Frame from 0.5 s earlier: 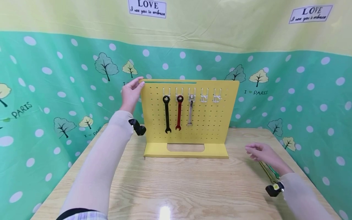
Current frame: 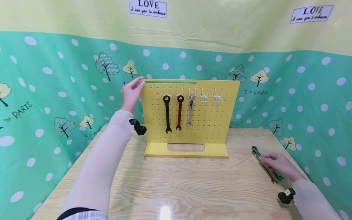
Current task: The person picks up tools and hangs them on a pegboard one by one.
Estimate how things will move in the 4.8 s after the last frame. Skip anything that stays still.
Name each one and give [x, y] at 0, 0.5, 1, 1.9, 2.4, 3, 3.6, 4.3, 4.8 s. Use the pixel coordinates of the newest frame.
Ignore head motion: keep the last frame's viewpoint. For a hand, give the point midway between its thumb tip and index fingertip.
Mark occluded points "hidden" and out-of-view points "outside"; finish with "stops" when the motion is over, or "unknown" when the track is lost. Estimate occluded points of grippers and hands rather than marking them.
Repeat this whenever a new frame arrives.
gold combination wrench: [265, 167] [264, 167] [265, 167] [265, 167] [266, 166] [260, 161] [247, 148] [225, 131] [216, 120]
right hand: [261, 159] [262, 162] [260, 164] [260, 163] [261, 162] [257, 156] [244, 144] [222, 126] [213, 116]

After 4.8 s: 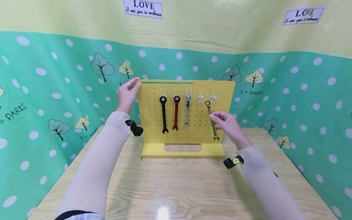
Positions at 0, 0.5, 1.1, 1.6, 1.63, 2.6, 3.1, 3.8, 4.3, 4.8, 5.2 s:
gold combination wrench: [212, 120] [208, 117] [205, 116] [202, 114] [202, 114] [199, 111] stops
right hand: [209, 116] [205, 112] [202, 111] [200, 110] [200, 110] [203, 113] [214, 121] [240, 136] [254, 149] [259, 156] [259, 159]

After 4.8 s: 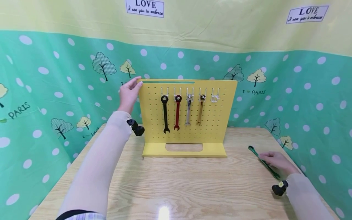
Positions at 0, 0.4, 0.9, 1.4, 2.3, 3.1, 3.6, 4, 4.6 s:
green combination wrench: [264, 163] [264, 162] [264, 163] [264, 162] [264, 160] [253, 144] [238, 129] [231, 122] [224, 117]
right hand: [261, 156] [260, 159] [260, 160] [260, 158] [260, 157] [248, 139] [235, 125] [228, 117] [222, 113]

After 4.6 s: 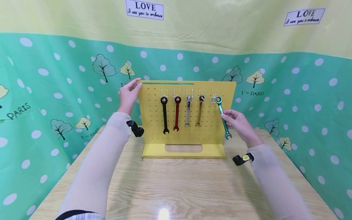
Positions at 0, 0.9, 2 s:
green combination wrench: [223, 118] [215, 116] [214, 114]
right hand: [221, 114] [214, 114] [217, 115]

